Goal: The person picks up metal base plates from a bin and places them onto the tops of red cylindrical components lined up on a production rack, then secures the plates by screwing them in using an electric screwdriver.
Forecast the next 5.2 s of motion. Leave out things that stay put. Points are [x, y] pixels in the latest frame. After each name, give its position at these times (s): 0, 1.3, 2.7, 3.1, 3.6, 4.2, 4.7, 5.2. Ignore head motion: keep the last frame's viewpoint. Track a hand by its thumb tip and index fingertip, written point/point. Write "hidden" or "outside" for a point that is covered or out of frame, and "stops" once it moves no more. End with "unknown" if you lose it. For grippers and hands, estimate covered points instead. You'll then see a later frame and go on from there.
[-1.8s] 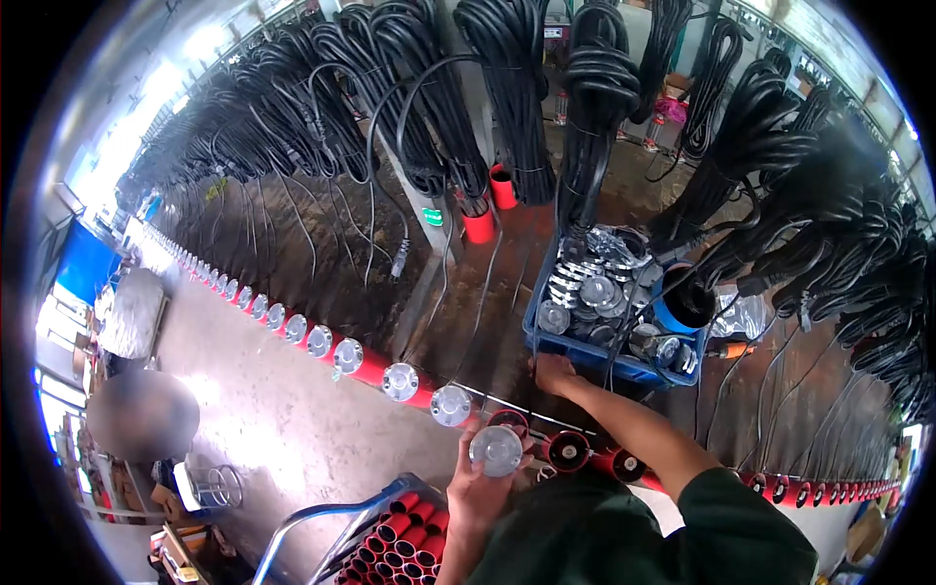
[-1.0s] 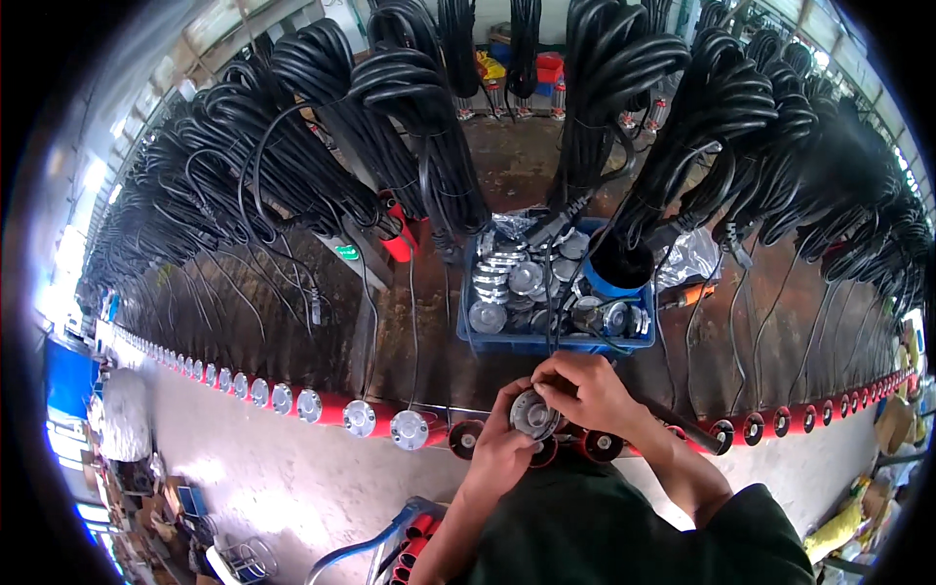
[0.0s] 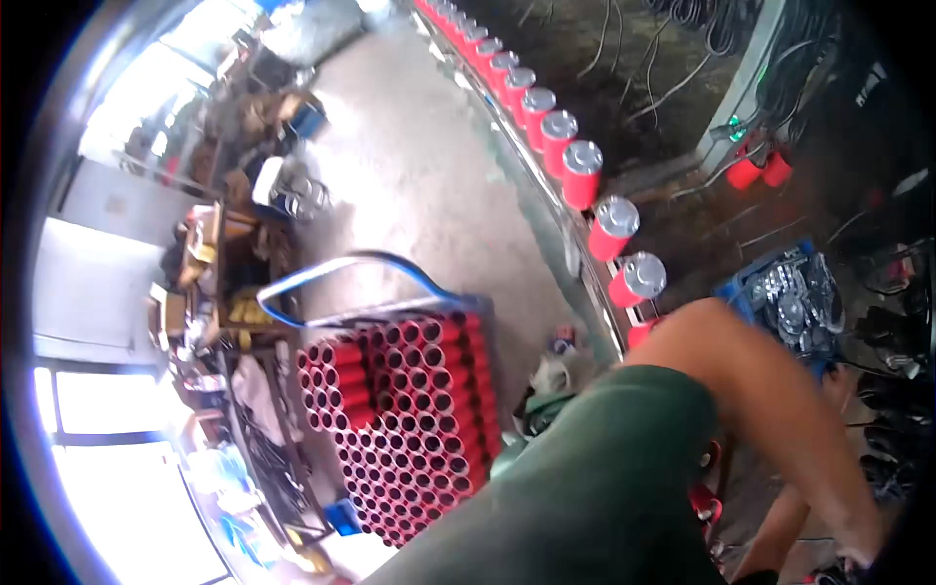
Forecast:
round silver metal base plate: hidden [568, 299] [608, 331] [637, 361] [657, 344] stops
red cylindrical housing: hidden [659, 336] [658, 336] [658, 336] [658, 336] [662, 354] stops
left hand: [851, 484]/[904, 424] [554, 286]/[564, 267] [596, 318]/[607, 300] [627, 355]/[634, 345] [649, 372]/[657, 307] [649, 372]/[658, 313] [648, 369]/[658, 327] [641, 370]/[654, 342]
right hand: [823, 362]/[827, 351] [672, 361]/[685, 350] [649, 361]/[673, 334] [648, 385]/[660, 366] [672, 357]/[675, 345] [675, 364]/[678, 348] [666, 368]/[671, 349] [716, 386]/[715, 378]

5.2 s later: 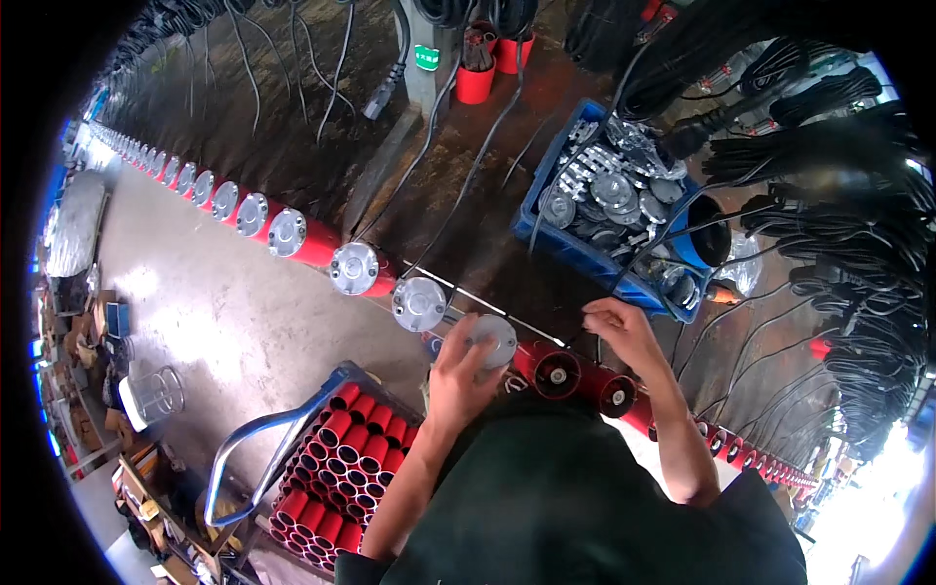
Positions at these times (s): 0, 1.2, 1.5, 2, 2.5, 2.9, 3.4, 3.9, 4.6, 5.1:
round silver metal base plate: [493, 341] [497, 334] [502, 333] [505, 330] [508, 329] [508, 331] [507, 333] [487, 338] stops
hammer with dark handle: hidden [539, 354] [533, 351] [536, 344] [543, 348] [547, 342] [551, 337] [589, 340] [623, 343] [623, 343]
left hand: [500, 368]/[492, 339] [520, 353]/[480, 306] [524, 354]/[484, 305] [529, 351]/[485, 300] [532, 352]/[490, 304] unknown
right hand: [589, 321]/[585, 312] [549, 379]/[560, 367] [544, 377]/[558, 360] [545, 379]/[558, 363] [547, 377]/[557, 358] [551, 373]/[561, 353] [551, 375]/[562, 357] [582, 372]/[601, 365] [653, 326]/[665, 318] [669, 300]/[669, 262]

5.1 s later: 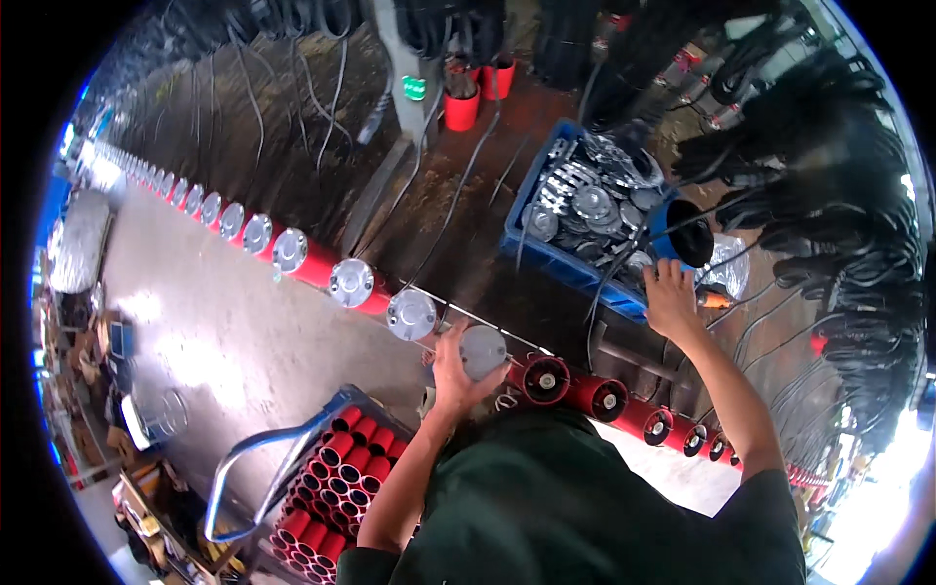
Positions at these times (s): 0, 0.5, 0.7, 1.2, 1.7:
round silver metal base plate: [481, 352] [499, 354] [501, 355] [506, 352] [509, 351]
metal pliers: hidden [585, 347] [570, 348] [533, 367] [515, 339]
left hand: [503, 365]/[466, 319] [521, 365]/[486, 323] [524, 368]/[491, 327] stops
right hand: [656, 307]/[652, 269] [619, 361]/[584, 319] [607, 348]/[568, 323] [542, 405]/[551, 401] [561, 337]/[523, 315]

